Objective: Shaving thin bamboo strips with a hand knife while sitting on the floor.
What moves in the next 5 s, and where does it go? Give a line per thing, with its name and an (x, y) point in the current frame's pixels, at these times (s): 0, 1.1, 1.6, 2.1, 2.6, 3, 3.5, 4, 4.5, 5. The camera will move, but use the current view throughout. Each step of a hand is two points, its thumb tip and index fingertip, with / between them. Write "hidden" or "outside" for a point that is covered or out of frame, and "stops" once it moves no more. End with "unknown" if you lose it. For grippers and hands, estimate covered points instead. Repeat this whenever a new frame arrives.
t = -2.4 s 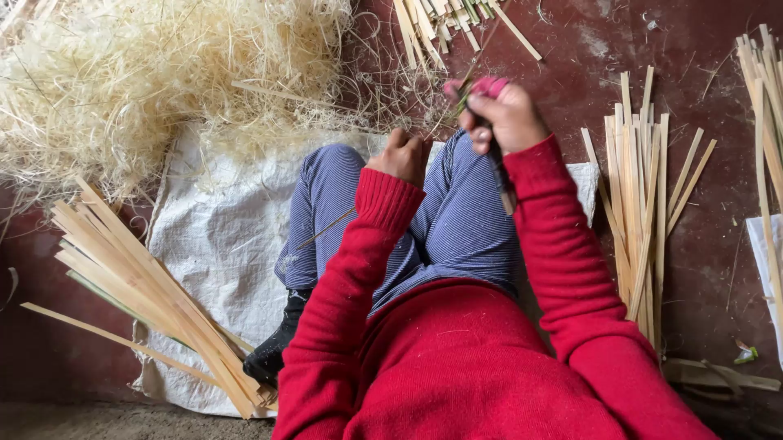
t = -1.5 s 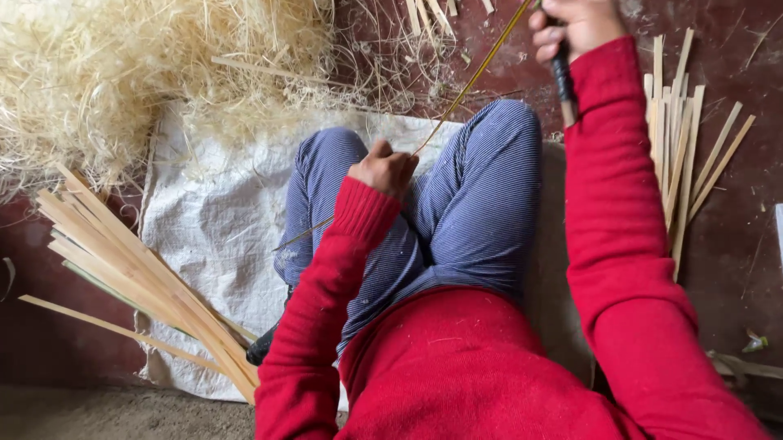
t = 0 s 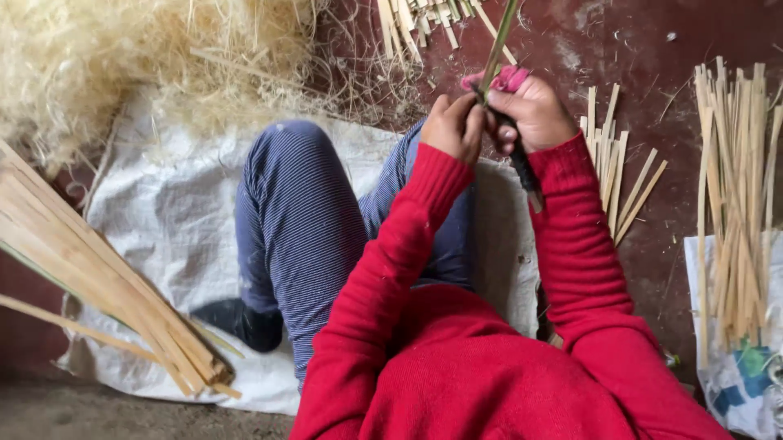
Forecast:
knife with black handle: (515, 152) (434, 174) (447, 162) (437, 148) (431, 136) (429, 144) (455, 132) (495, 104) (434, 153) (430, 162)
greenish bamboo strip: (503, 34) outside (455, 36) (445, 7) (439, 27) (449, 46) (434, 82) (346, 186) (414, 55) (429, 60)
left hand: (481, 107)/(479, 97) (391, 124)/(398, 128) (408, 108)/(405, 121) (402, 100)/(397, 111) (381, 120)/(383, 124) (390, 129)/(392, 128) (369, 166)/(373, 162) (301, 222)/(308, 229) (375, 136)/(373, 130) (398, 130)/(406, 130)
right hand: (484, 92)/(478, 85) (400, 114)/(393, 121) (419, 103)/(426, 109) (400, 93)/(412, 96) (404, 84)/(411, 89) (407, 102)/(413, 104) (439, 92)/(445, 87) (486, 69)/(481, 58) (422, 100)/(416, 108) (411, 121)/(409, 130)

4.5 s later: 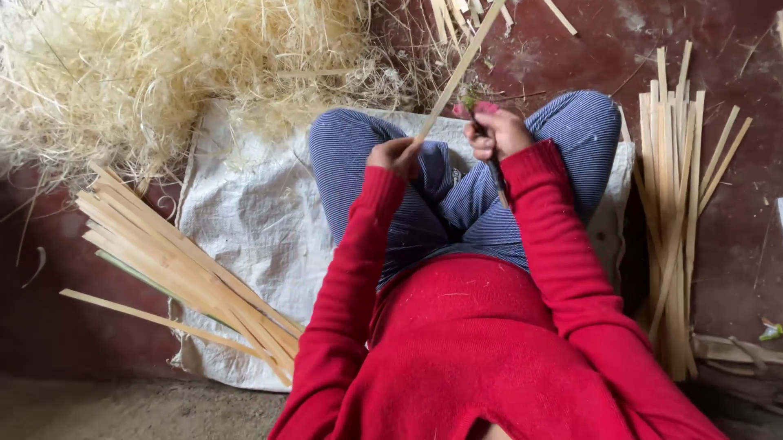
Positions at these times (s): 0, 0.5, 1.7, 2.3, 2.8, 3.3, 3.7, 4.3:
knife with black handle: (491, 160) (486, 169) (477, 172) (481, 182) (486, 171) (475, 189) stops
greenish bamboo strip: (462, 67) (474, 69) (490, 71) (481, 74) (482, 89) (473, 77) (475, 80) (469, 91)
left hand: (428, 150)/(425, 145) (445, 141)/(453, 140) (450, 148)/(449, 149) (445, 152)/(444, 152) (435, 173)/(438, 176) (439, 158)/(435, 155) (436, 156)/(434, 155) (433, 171)/(431, 170)
right hand: (474, 110)/(469, 118) (463, 132)/(462, 140) (451, 138)/(452, 137) (446, 145)/(448, 140) (456, 136)/(466, 134) (438, 154)/(442, 150) (441, 151)/(444, 152) (446, 148)/(447, 146)

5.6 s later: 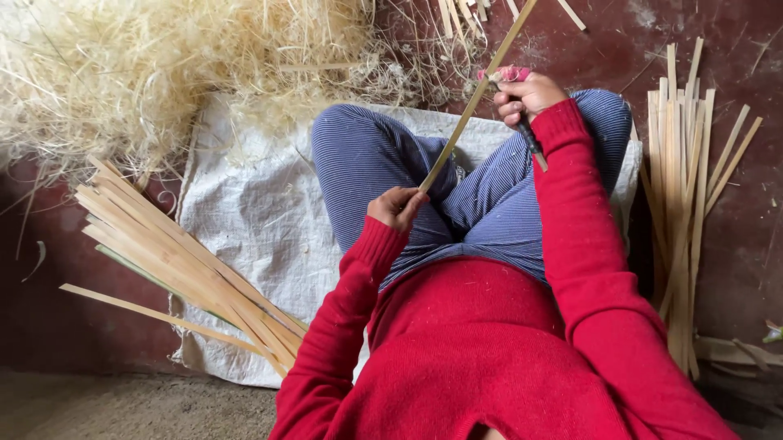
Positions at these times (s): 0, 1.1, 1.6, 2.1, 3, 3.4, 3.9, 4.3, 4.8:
knife with black handle: (521, 127) (463, 181) (504, 142) (536, 127) (491, 144) (530, 130) (532, 132) (499, 155) (488, 147)
greenish bamboo strip: (478, 93) (463, 74) (445, 133) (404, 188) (383, 121) (431, 90) (446, 92) (342, 99) (356, 52)
left hand: (423, 196)/(427, 197) (416, 156)/(415, 156) (410, 188)/(409, 189) (366, 234)/(369, 233) (416, 109)/(418, 97) (291, 109)/(296, 107) (243, 137)/(230, 127) (282, 115)/(282, 93) (356, 72)/(363, 82)
right hand: (496, 88)/(499, 81) (424, 146)/(424, 135) (470, 104)/(474, 104) (515, 88)/(507, 78) (489, 71)/(486, 76) (540, 54)/(536, 59) (538, 59)/(543, 67) (502, 77)/(487, 81) (473, 89)/(467, 89)

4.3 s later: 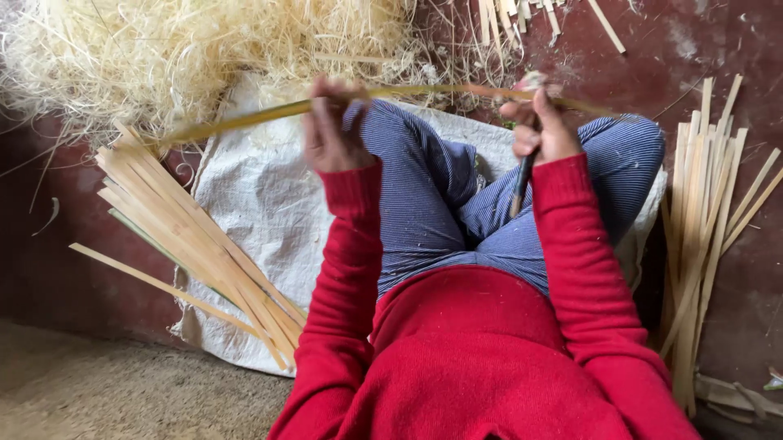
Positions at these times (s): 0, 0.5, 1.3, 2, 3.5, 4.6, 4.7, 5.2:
knife with black handle: (526, 169) (518, 160) (508, 158) (555, 155) (535, 187) (704, 323) (691, 338) (658, 309)
greenish bamboo strip: (385, 93) (407, 48) (442, 133) (467, 93) (215, 204) stops
left hand: (319, 101)/(322, 80) (399, 68)/(404, 78) (451, 134)/(446, 138) (423, 152)/(425, 161) (413, 150)/(376, 98) (422, 184)/(410, 148) (432, 203)/(419, 172) (458, 232)/(436, 224)
right hand: (541, 91)/(523, 93) (510, 100)/(505, 99) (475, 109)/(476, 96) (533, 108)/(535, 98) (555, 95)/(475, 123) (720, 293)/(730, 291) (687, 302)/(710, 307) (645, 303)/(688, 303)

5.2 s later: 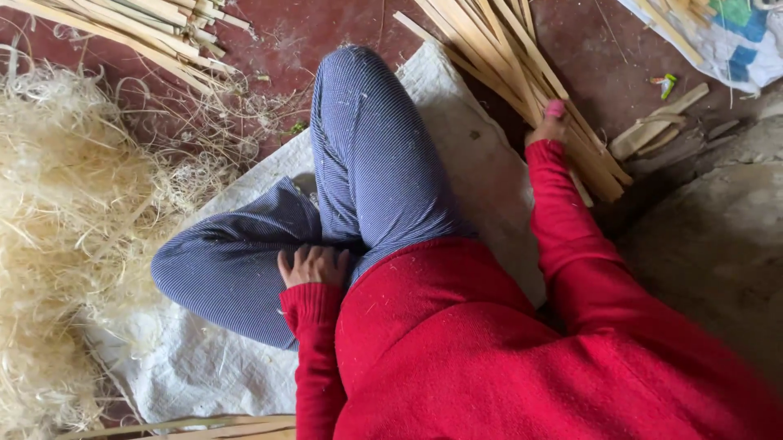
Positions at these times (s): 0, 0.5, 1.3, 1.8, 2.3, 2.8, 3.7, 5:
knife with black handle: (547, 127) (556, 118) (598, 117) (607, 113) (609, 95) (576, 111) (588, 113) (572, 82)
right hand: (536, 131)/(559, 102) (541, 126)/(557, 110) (585, 120)/(603, 101) (594, 107)/(602, 92) (594, 103)/(599, 91) (564, 120)/(569, 104) (573, 110)/(597, 111) (566, 88)/(573, 87)

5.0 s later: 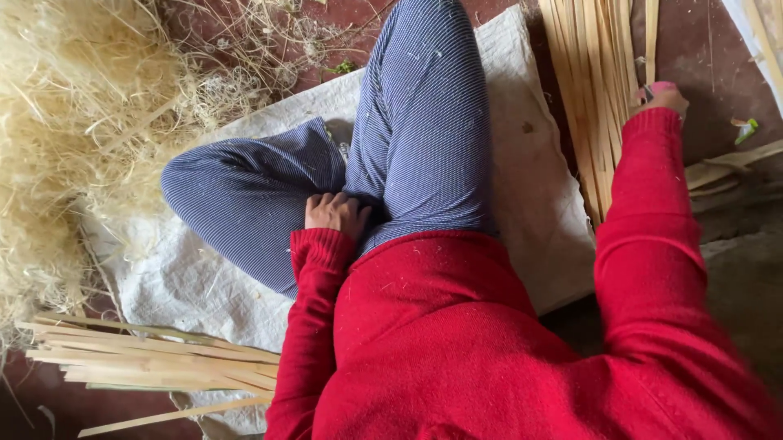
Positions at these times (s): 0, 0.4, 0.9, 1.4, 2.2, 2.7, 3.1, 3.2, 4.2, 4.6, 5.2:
knife with black handle: (647, 97) (663, 98) (653, 96) (573, 106) (379, 130) (475, 101) (454, 109) (451, 112) (477, 113) (533, 103) (398, 81)
pale bamboo strip: (651, 31) (655, 32) (622, 16) (309, 151) (251, 104) (56, 145) (166, 94) (195, 81) hidden hidden (173, 233)
left hand: (371, 208)/(354, 212) (374, 205)/(357, 209) (386, 206)/(370, 206) (366, 246)/(371, 233) (252, 102)/(252, 98) (110, 108)/(96, 110) unknown
right hand: (637, 102)/(645, 103) (638, 111)/(661, 100) (623, 74)/(628, 67) (321, 144)/(322, 132) (347, 122)/(329, 118) (447, 98)/(433, 89) (426, 104)/(411, 99) (424, 108)/(410, 103) (446, 111)/(434, 106) (498, 100)/(488, 95) (356, 3)/(364, 23)

